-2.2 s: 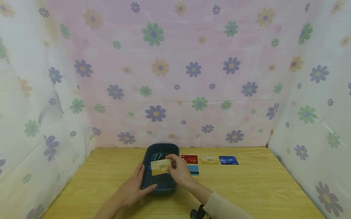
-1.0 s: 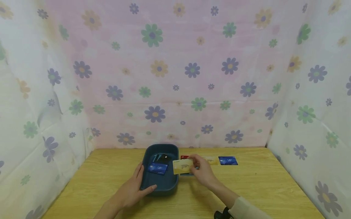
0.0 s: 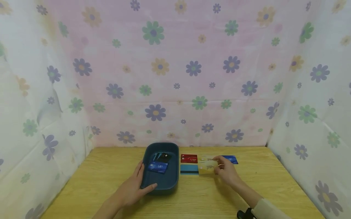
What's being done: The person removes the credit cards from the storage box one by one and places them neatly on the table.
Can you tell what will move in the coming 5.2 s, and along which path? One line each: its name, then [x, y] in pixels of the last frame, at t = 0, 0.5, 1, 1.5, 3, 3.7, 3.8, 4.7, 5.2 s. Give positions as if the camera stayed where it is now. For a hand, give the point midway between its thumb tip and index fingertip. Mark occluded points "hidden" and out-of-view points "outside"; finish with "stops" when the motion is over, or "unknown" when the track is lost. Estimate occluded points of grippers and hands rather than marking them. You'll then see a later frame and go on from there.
right hand: [210, 164] [213, 167] [212, 167] [211, 167] [211, 169] [197, 166] [195, 166] [173, 166] [163, 169]

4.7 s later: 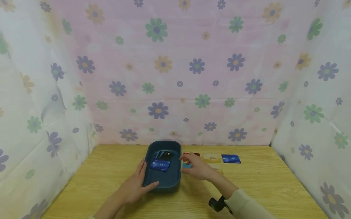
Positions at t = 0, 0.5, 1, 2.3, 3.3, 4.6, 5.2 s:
right hand: [176, 164] [165, 167] [155, 168] [158, 166] [159, 163] [158, 159] [156, 158]

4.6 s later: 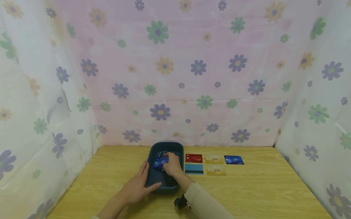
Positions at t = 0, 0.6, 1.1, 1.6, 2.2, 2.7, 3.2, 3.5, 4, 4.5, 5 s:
blue VIP card: [161, 162] [159, 162] [164, 161] [173, 161] [179, 162] [186, 161] [196, 162] [203, 164] [214, 165] [225, 167] [236, 169]
right hand: [161, 160] [158, 159] [164, 158] [172, 159] [179, 159] [185, 159] [195, 160] [202, 162] [214, 164] [224, 164] [236, 166]

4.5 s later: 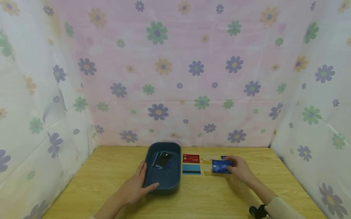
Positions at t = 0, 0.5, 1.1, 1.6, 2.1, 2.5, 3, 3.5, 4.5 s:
blue VIP card: [222, 167] [233, 168] [235, 171] stops
right hand: [221, 164] [232, 166] [234, 167] [232, 169] [232, 170] [231, 169] [209, 161] [190, 160] [171, 162]

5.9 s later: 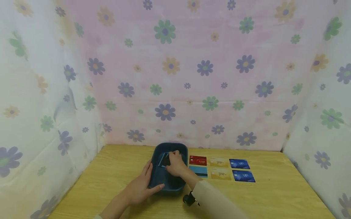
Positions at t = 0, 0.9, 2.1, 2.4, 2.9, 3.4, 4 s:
black card: [168, 159] [168, 159] [166, 159] [166, 160] [166, 159] [166, 157] [177, 158]
right hand: [164, 159] [167, 159] [165, 157] [164, 157] [165, 155] [167, 153] [177, 153]

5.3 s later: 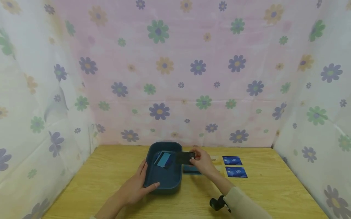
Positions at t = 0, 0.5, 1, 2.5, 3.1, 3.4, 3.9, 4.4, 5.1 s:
black card: [185, 158] [193, 161] [198, 167] [193, 182] stops
right hand: [186, 156] [194, 159] [199, 165] [193, 180] [193, 180] [191, 182] [191, 184] [190, 181] [172, 167]

